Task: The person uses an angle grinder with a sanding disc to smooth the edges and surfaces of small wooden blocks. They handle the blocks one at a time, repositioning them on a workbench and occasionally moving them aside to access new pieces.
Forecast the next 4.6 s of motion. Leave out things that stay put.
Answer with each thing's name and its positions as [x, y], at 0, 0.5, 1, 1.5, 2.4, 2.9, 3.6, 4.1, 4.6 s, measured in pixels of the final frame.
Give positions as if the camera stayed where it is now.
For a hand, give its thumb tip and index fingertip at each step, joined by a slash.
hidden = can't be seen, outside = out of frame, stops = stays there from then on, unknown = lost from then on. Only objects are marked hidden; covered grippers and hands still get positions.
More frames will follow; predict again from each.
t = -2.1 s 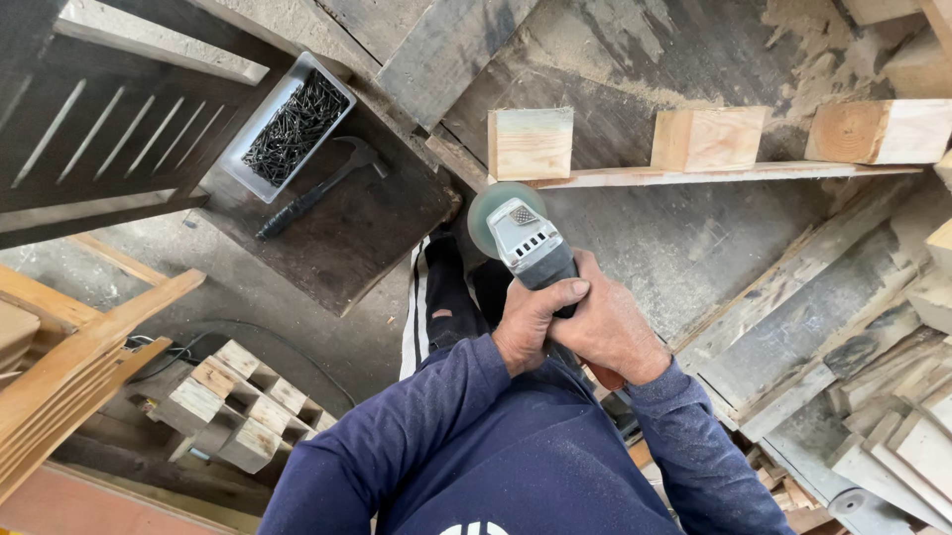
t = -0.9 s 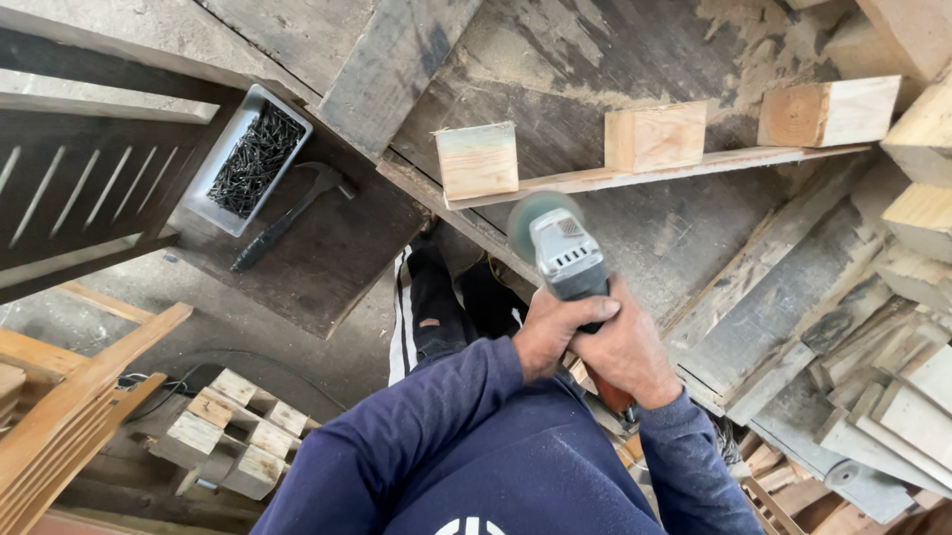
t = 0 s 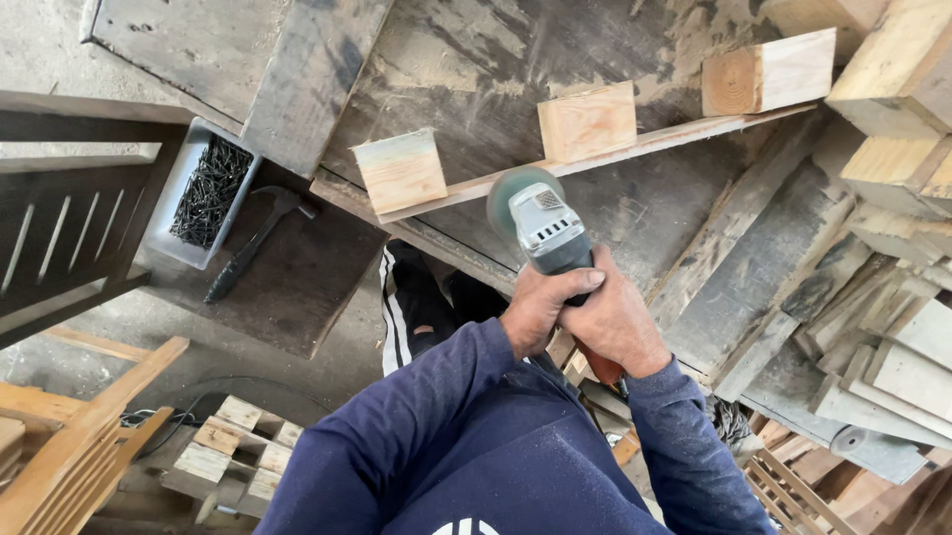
orange and grey angle grinder: [564, 260] [633, 249] [647, 236] [702, 226] [735, 284] [762, 261] [703, 273] [647, 342] [638, 367]
wooden plank with three blocks attached: [591, 134] [591, 134] [591, 134] [591, 134] [591, 134] [591, 134] [591, 134] [581, 119] [628, 141]
left hand: [593, 276]/[592, 253] [660, 272]/[656, 248] [680, 259]/[676, 242] [728, 244]/[725, 232] [679, 366]/[657, 301] [640, 363]/[667, 316] [564, 350]/[590, 291] [349, 175]/[447, 142] [487, 256]/[543, 232]
right hand: [558, 298]/[580, 256] [620, 279]/[643, 246] [638, 269]/[664, 241] [691, 248]/[719, 216] [721, 300]/[717, 275] [763, 279]/[718, 255] [703, 277]/[669, 251] [632, 349]/[627, 325] [628, 372]/[632, 344]

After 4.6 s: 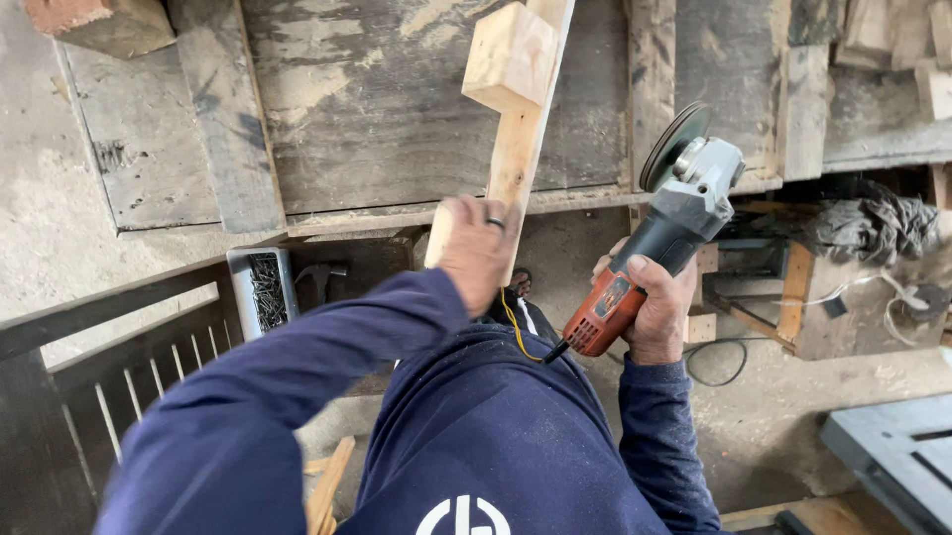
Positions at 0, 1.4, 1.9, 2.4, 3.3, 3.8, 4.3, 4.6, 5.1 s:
orange and grey angle grinder: [656, 248] [644, 276] [640, 276] [628, 270] [647, 277] [655, 288] [639, 279] [630, 285] [636, 278]
wooden plank with three blocks attached: [521, 67] [448, 65] outside outside outside outside outside outside outside
left hand: [481, 247]/[510, 195] [475, 107]/[519, 108] [455, 33]/[481, 16] [450, 97]/[531, 38] [553, 353]/[601, 270] [545, 316]/[608, 303] [557, 329]/[611, 302] [600, 296]/[607, 248] [645, 127]/[609, 125]
right hand: [639, 261]/[644, 230] [633, 277]/[634, 264] [633, 275]/[629, 263] [621, 272]/[616, 259] [653, 282]/[636, 263] [671, 278]/[655, 268] [629, 274]/[618, 272] [626, 281]/[618, 270] [637, 280]/[623, 260]

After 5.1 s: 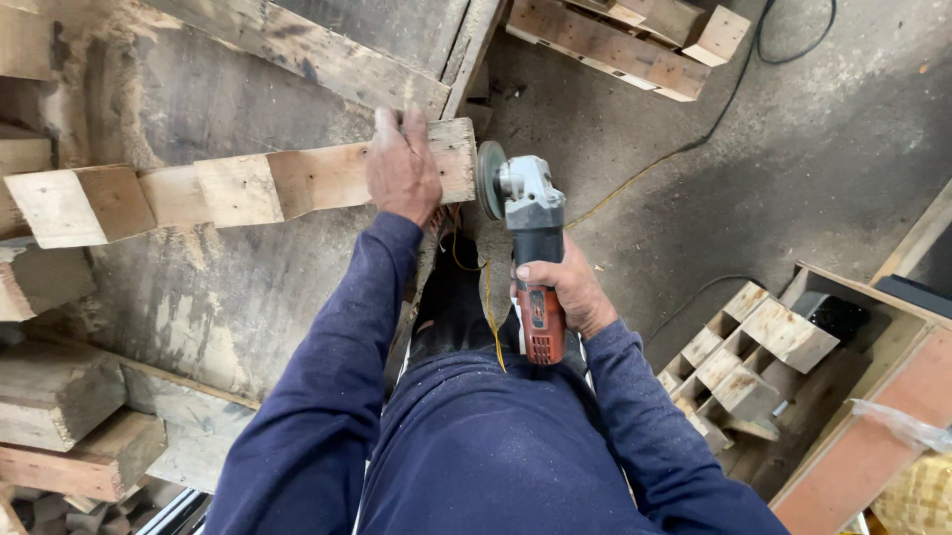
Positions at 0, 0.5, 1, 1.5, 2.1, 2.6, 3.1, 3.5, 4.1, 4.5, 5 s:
orange and grey angle grinder: [537, 250] [537, 245] [539, 233] [537, 232] [534, 225] [531, 223] [533, 225] [529, 216] [529, 241] [523, 265] [529, 257]
wooden plank with three blocks attached: [256, 187] [249, 186] [243, 171] [243, 173] [247, 179] [251, 176] [258, 185] [256, 175] [264, 176] stops
right hand: [523, 267]/[521, 236] [520, 261]/[522, 237] [526, 252]/[526, 228] [523, 247]/[525, 221] [517, 231]/[518, 216] [521, 241]/[521, 218] [521, 242]/[520, 219] [517, 234]/[514, 223] [517, 259]/[518, 242] [510, 279]/[512, 265] [515, 269]/[513, 250]

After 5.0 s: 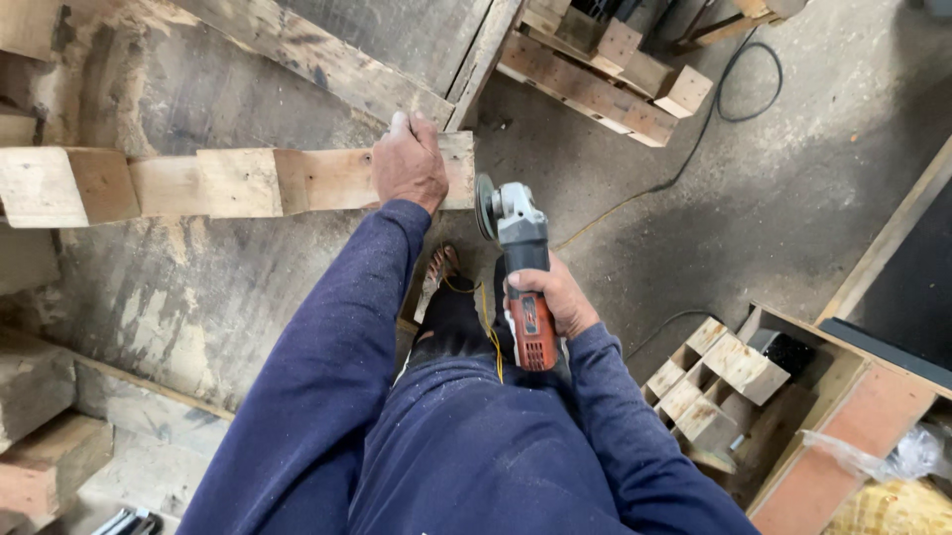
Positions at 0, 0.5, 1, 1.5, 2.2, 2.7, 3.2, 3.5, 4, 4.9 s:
orange and grey angle grinder: [527, 262] [525, 249] [528, 223] [531, 218] [530, 225] [537, 218] [533, 260] [543, 266] [543, 252] [528, 247]
wooden plank with three blocks attached: [253, 181] [247, 177] [245, 176] [243, 182] [248, 178] [254, 167] [258, 164] [252, 184] [264, 193] [203, 137]
left hand: [418, 108]/[412, 131] [413, 105]/[412, 136] [415, 105]/[408, 132] [413, 108]/[416, 138] [413, 108]/[412, 139] [419, 109]/[414, 131] [430, 103]/[422, 131] [419, 154]/[403, 132] [297, 231]/[299, 147] [211, 111]/[179, 136]
right hand: [514, 272]/[510, 255] [515, 261]/[513, 243] [521, 242]/[518, 233] [523, 235]/[517, 225] [522, 235]/[516, 223] [525, 228]/[517, 221] [525, 270]/[517, 259] [532, 272]/[525, 261] [535, 262]/[530, 261] [516, 258]/[514, 258]

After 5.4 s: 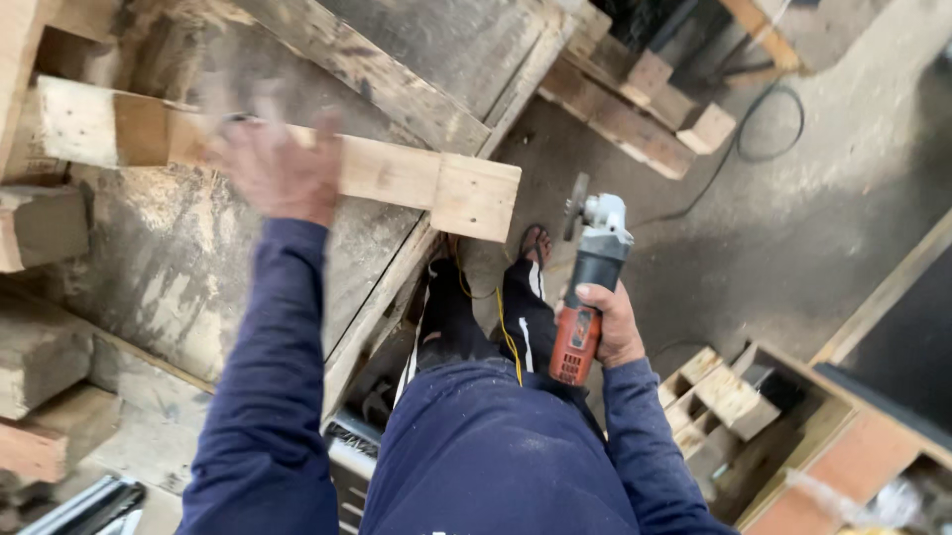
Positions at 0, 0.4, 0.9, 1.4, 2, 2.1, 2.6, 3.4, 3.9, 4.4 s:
orange and grey angle grinder: [593, 276] [579, 293] [578, 278] [577, 283] [576, 280] [576, 278] [574, 263] [574, 271] [575, 252] [579, 263]
wooden plank with three blocks attached: [283, 158] [322, 161] [322, 154] [322, 149] [324, 165] [328, 159] [323, 155] [324, 164] [321, 155] [323, 152]
left hand: [331, 108]/[269, 104] [497, 122]/[482, 148] [489, 117]/[479, 145] [491, 119]/[479, 140] [494, 123]/[481, 143] stops
right hand: [582, 286]/[571, 280] [575, 305]/[563, 289] [564, 291]/[560, 276] [565, 301]/[563, 283] [566, 291]/[561, 269] [567, 291]/[562, 270] [566, 280]/[560, 267] [565, 272]/[556, 260] [569, 270]/[559, 261] [570, 276]/[564, 258]

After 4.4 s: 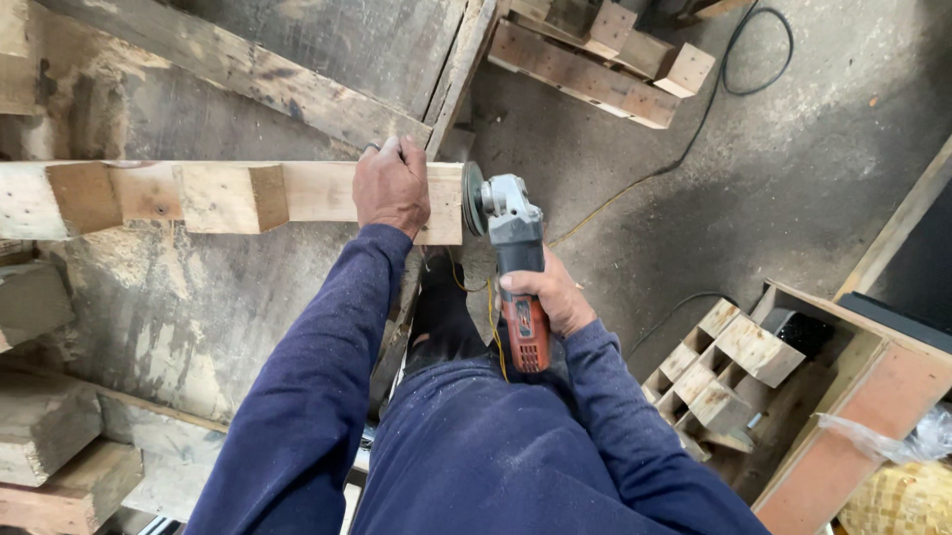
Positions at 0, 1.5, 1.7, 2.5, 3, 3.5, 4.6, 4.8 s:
orange and grey angle grinder: [519, 265] [522, 253] [526, 285] [527, 260] [527, 245] [526, 261] [543, 266] [549, 287]
wooden plank with three blocks attached: [234, 196] [240, 200] [240, 201] [244, 201] [246, 190] [242, 192] [224, 222] [224, 222]
left hand: [410, 140]/[407, 162] [412, 138]/[409, 164] [412, 135]/[409, 160] [413, 132]/[411, 158] [416, 136]/[411, 159] [416, 131]/[412, 160] [486, 374]/[489, 315] [480, 378]/[484, 317]
right hand: [506, 281]/[507, 260] [509, 269]/[508, 255] [513, 299]/[510, 278] [518, 272]/[515, 257] [513, 258]/[506, 254] [515, 268]/[513, 254] [536, 271]/[516, 261] [545, 291]/[523, 278]

